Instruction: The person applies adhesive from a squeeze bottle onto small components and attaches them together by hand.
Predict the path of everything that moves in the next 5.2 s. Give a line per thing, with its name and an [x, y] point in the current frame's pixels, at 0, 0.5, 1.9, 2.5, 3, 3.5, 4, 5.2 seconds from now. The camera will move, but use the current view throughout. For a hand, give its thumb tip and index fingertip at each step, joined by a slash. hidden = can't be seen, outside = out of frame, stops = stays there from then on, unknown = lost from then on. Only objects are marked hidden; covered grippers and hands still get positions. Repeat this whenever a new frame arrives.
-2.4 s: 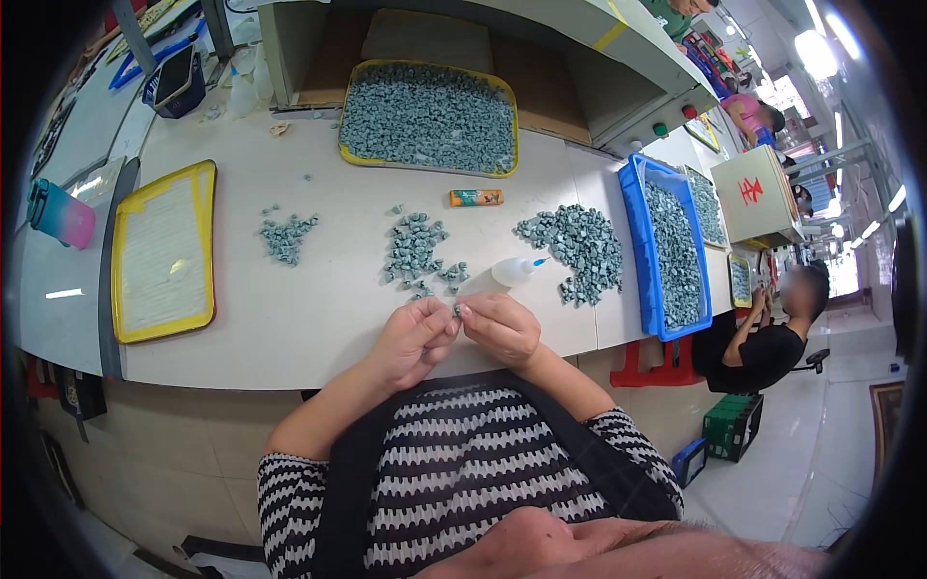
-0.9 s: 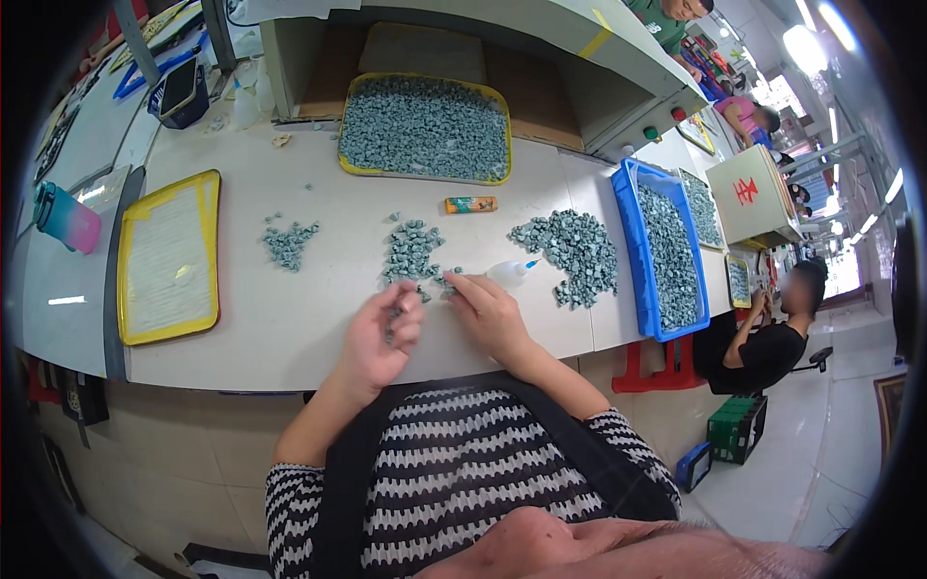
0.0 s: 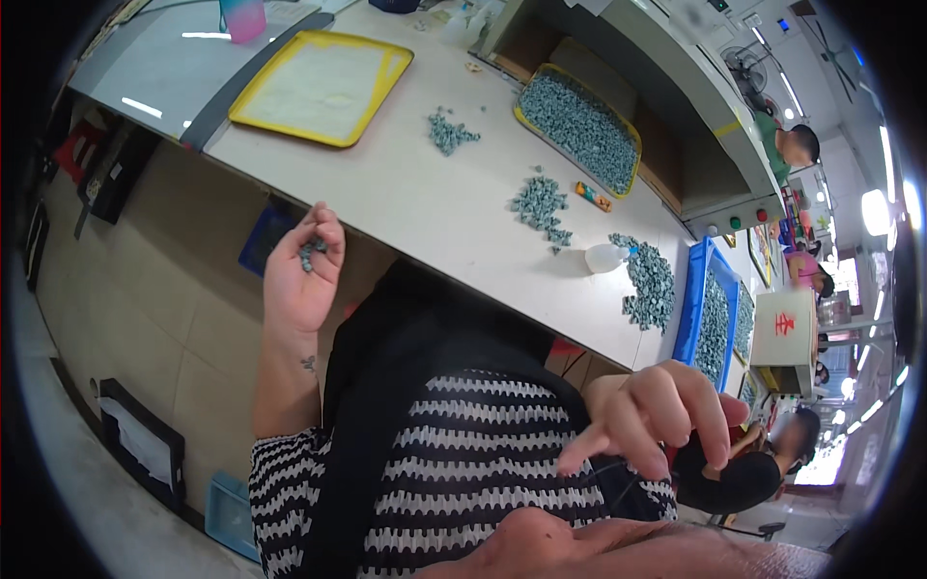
white glue squeeze bottle with blue tip: [604, 258] [604, 258] [604, 258] [604, 258] [604, 258] [606, 248] [596, 225] [593, 225]
handful of small grey-green components: [310, 253] [231, 318] hidden hidden hidden hidden hidden hidden
left hand: [312, 225]/[321, 206] [223, 291]/[224, 281] [360, 188]/[371, 187] [537, 174]/[525, 184] [555, 210]/[556, 216] [552, 221]/[548, 231] [554, 203]/[554, 209] [550, 204]/[548, 214]
right hand: [743, 404]/[715, 456] [465, 473]/[467, 537] [664, 346]/[661, 344] [665, 327]/[653, 322] [641, 291]/[649, 283] [601, 250]/[613, 236] [596, 229]/[611, 208] [611, 233]/[610, 211]

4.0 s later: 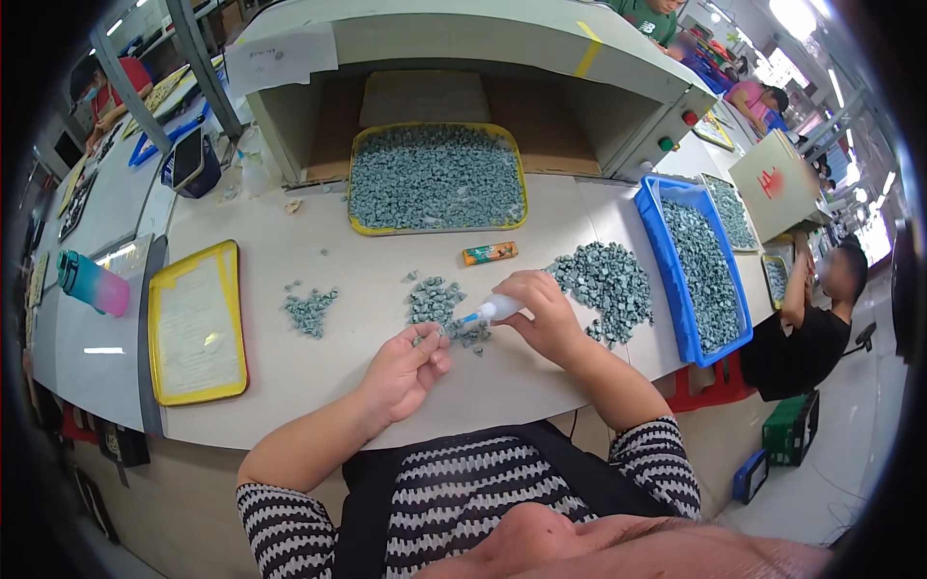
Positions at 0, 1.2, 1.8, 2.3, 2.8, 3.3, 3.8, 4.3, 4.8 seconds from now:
small grey-green component: hidden hidden hidden hidden hidden [492, 323] [456, 343] [455, 348] hidden
left hand: [432, 330]/[438, 332] [431, 327]/[435, 342] [430, 330]/[436, 340] [435, 335]/[439, 341] [439, 338]/[443, 346] [443, 341]/[446, 353] [448, 346]/[449, 358] [446, 348]/[445, 359] [419, 326]/[437, 330]
right hand: [499, 317]/[497, 291] [514, 319]/[495, 306] [507, 302]/[501, 280] [508, 287]/[508, 256] [543, 285]/[527, 274] [502, 323]/[500, 311] [468, 348]/[463, 339] [463, 351]/[467, 347] [503, 317]/[507, 294]

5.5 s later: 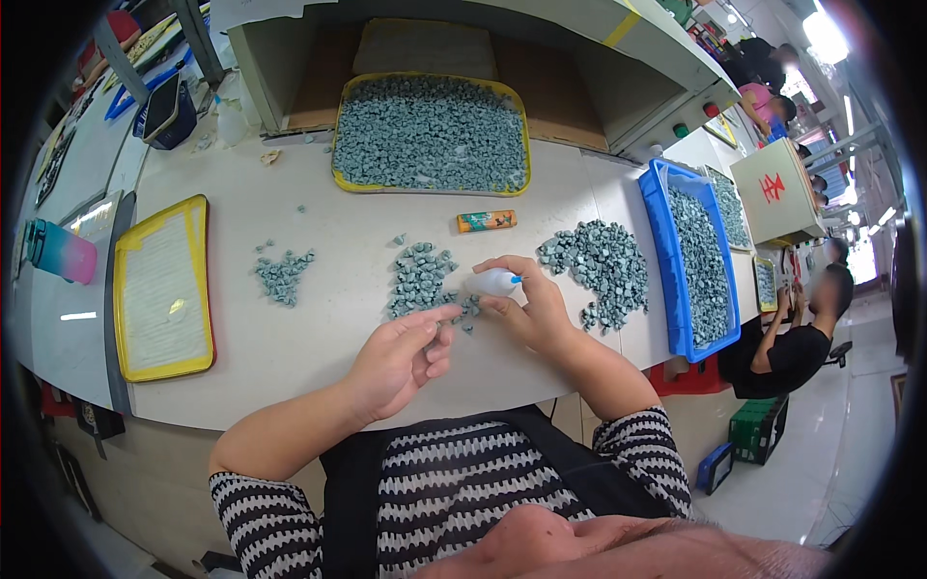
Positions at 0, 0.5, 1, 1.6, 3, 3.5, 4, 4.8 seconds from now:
white glue squeeze bottle with blue tip: [492, 282] [510, 286] [491, 300] [494, 306] [495, 264] stops
small grey-green component: hidden hidden hidden hidden [545, 251] [499, 303] [449, 324] [442, 332]
left hand: [435, 325]/[457, 313] [426, 313]/[433, 320] [421, 309]/[426, 325] [424, 312]/[427, 328] [433, 325]/[436, 335] [434, 320]/[438, 332] [436, 321]/[446, 334] [430, 326]/[437, 341]
right hand: [487, 299]/[496, 265] [496, 299]/[508, 264] [511, 301]/[500, 282] [517, 308]/[502, 295] [564, 260]/[551, 245] [514, 306]/[510, 296] [467, 333]/[461, 322] [461, 347]/[455, 335]

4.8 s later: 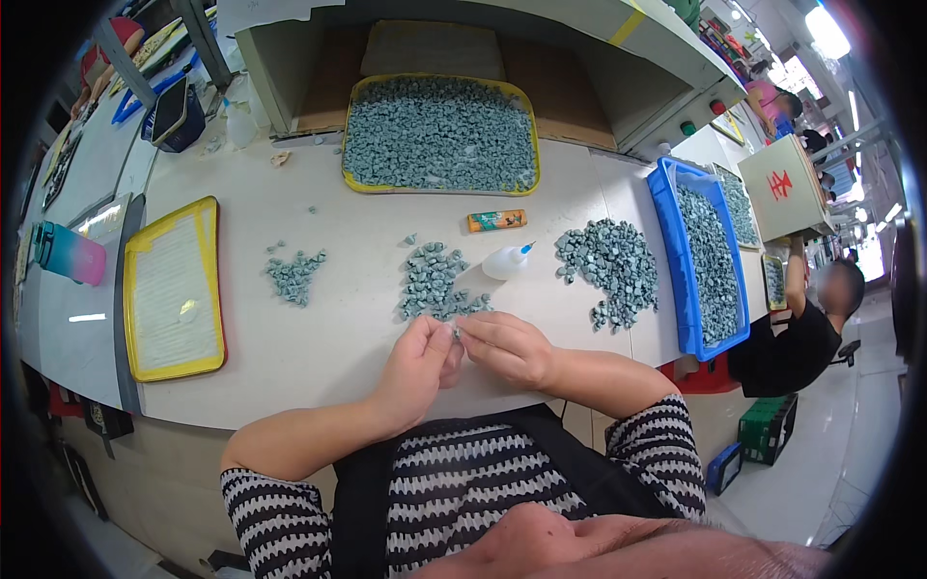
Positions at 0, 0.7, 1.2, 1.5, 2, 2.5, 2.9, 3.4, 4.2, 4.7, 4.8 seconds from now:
white glue squeeze bottle with blue tip: [504, 262] [504, 262] [504, 262] [503, 270] [530, 277] [525, 285] [517, 288] [523, 280] [507, 294] [527, 280] [537, 261]
left hand: [444, 326]/[451, 341] [451, 326]/[448, 338] [429, 303]/[437, 306] [450, 320]/[462, 329] [461, 331]/[477, 316] [458, 324]/[473, 314] [459, 321]/[466, 314] [445, 310]/[451, 309] [435, 306]/[436, 321] stops
right hand: [475, 347]/[469, 334] [468, 334]/[467, 325] [523, 275]/[554, 239] [498, 286]/[504, 250] [523, 285]/[527, 253] [509, 307]/[521, 261] [510, 312]/[521, 264] [525, 297]/[531, 265] [532, 295]/[517, 278] [527, 283]/[530, 265] [525, 278]/[536, 253]

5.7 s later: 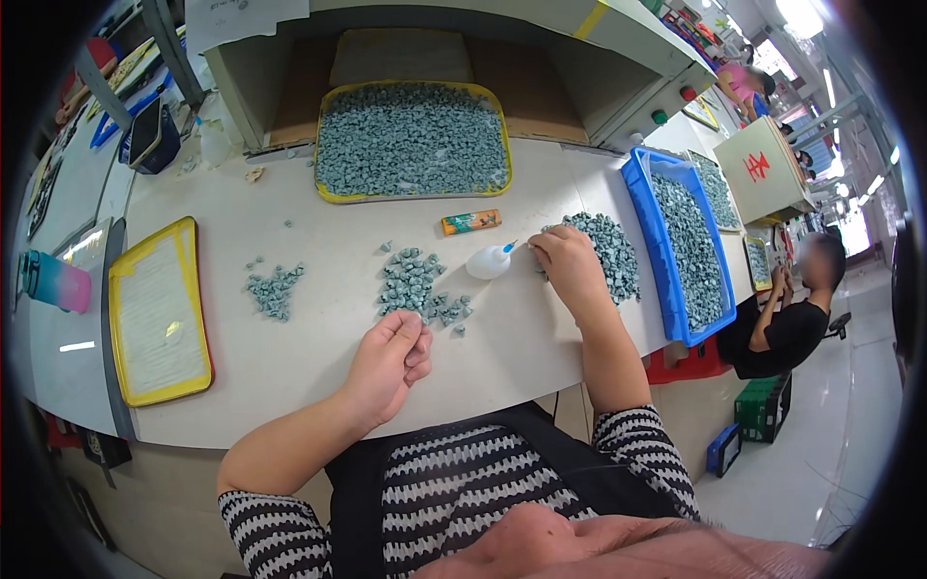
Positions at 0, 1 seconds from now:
small grey-green component: [532, 246] [446, 333]
left hand: [415, 317]/[420, 330] [430, 330]/[435, 348]
right hand: [547, 248]/[538, 239] [457, 341]/[464, 321]

